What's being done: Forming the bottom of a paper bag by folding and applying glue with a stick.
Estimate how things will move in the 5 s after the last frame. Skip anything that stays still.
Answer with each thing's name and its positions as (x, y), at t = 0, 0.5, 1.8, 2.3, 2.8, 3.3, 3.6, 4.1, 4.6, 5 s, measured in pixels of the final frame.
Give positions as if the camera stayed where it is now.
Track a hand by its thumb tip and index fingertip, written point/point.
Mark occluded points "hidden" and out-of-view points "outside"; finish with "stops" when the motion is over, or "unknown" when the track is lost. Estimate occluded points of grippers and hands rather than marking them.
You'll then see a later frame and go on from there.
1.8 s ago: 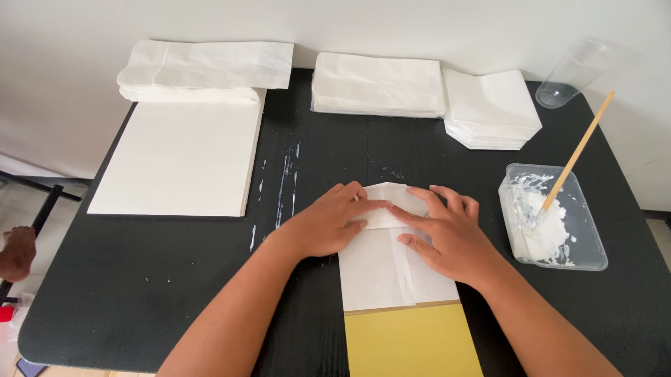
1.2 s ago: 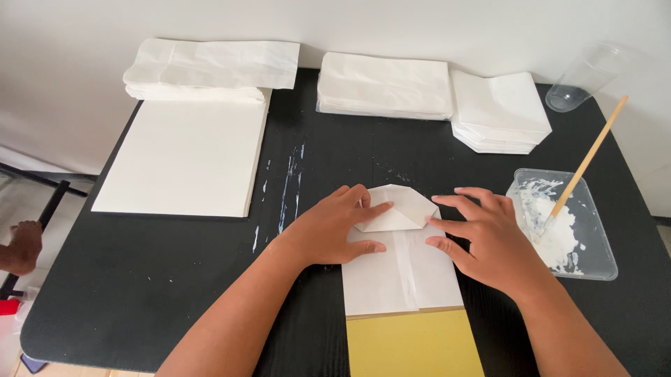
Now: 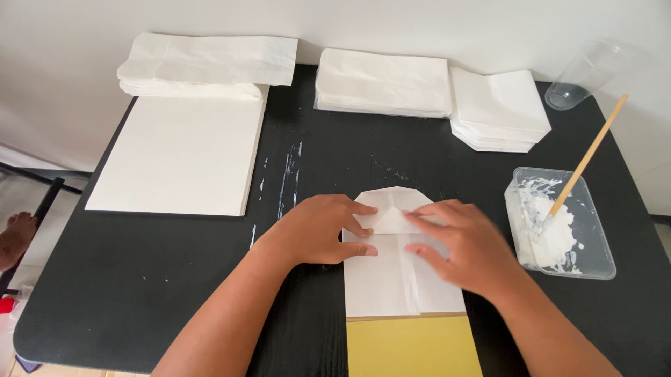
wooden glue stick: (583, 162) (583, 162) (583, 162) (583, 162) (583, 162) (583, 162) (583, 162) (583, 162) (584, 163) outside
left hand: (375, 251)/(369, 236) (373, 245)/(367, 236) (366, 256)/(360, 236) (389, 267)/(387, 227) (394, 260)/(391, 219) (392, 250)/(377, 212) (382, 234)/(369, 209) (393, 246)/(395, 236) (394, 248)/(404, 222) (393, 247)/(403, 222)
right hand: (410, 249)/(406, 224) (416, 231)/(406, 203) (417, 250)/(415, 239) (418, 249)/(416, 239) (419, 249)/(417, 239) (420, 248)/(419, 238) (425, 243)/(419, 231) (540, 181)/(535, 182) (594, 164)/(569, 161) outside

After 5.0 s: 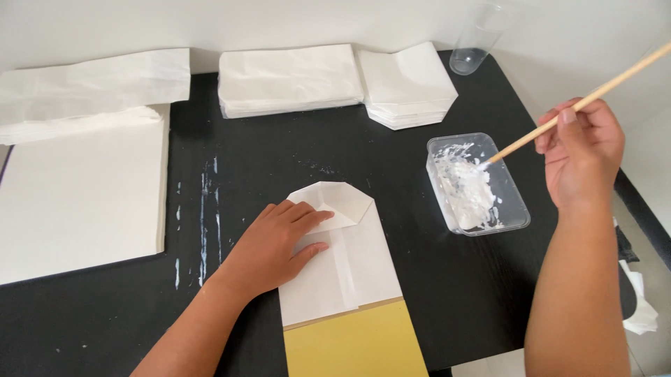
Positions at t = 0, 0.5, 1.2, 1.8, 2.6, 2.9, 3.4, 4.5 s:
wooden glue stick: (575, 108) (544, 101) (567, 113) (565, 126) (568, 139) (570, 132) (571, 138) (577, 136)
right hand: (562, 110)/(562, 114) (507, 125)/(504, 122) (563, 109)/(550, 96) (563, 111)/(551, 126) (565, 112)/(567, 121) (575, 107)/(577, 126) (618, 109)/(596, 103) (590, 119)/(563, 116)

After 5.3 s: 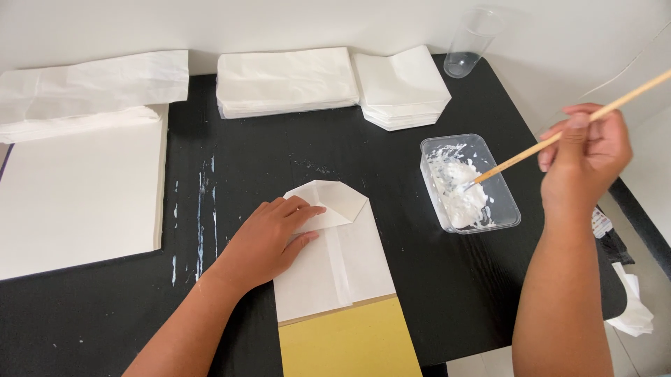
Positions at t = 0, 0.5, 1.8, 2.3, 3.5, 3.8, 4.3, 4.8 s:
wooden glue stick: (566, 132) (575, 129) (440, 149) (385, 169) (381, 168) (384, 167) (387, 167) (392, 157)
partly folded white paper bag: (332, 249) (332, 250) (320, 242) stops
left hand: (314, 233)/(323, 211) (316, 236)/(323, 212) (350, 242)/(333, 200) (353, 247)/(334, 199) (357, 258)/(336, 198) stops
right hand: (579, 108)/(568, 115) (576, 111)/(563, 115) (501, 125)/(492, 125) (392, 165)/(395, 156) (380, 166)/(387, 156) (384, 164)/(390, 156) (382, 165)/(387, 158) (391, 147)/(397, 151)

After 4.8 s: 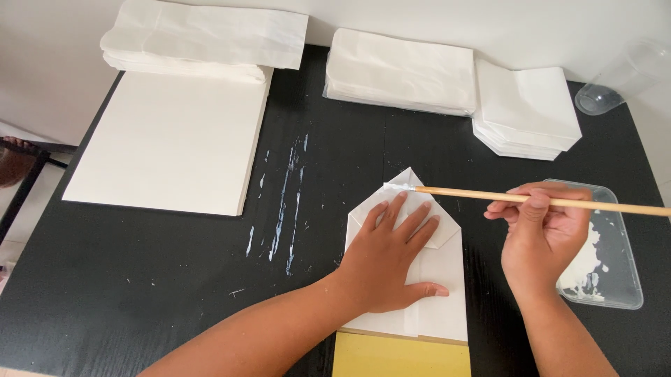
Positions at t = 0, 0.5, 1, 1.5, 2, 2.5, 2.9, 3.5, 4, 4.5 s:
wooden glue stick: (528, 199) (525, 198) (537, 199) (534, 200) (540, 213) (535, 215) (543, 206) (540, 206) (517, 213) (547, 208)
right hand: (537, 189)/(535, 193) (531, 188)/(534, 191) (545, 190)/(554, 193) (533, 189)/(540, 193) (536, 202)/(553, 199) (524, 201)/(543, 199) (548, 196)/(564, 203) (536, 194)/(551, 201) (515, 205)/(527, 209) (551, 200)/(568, 198)

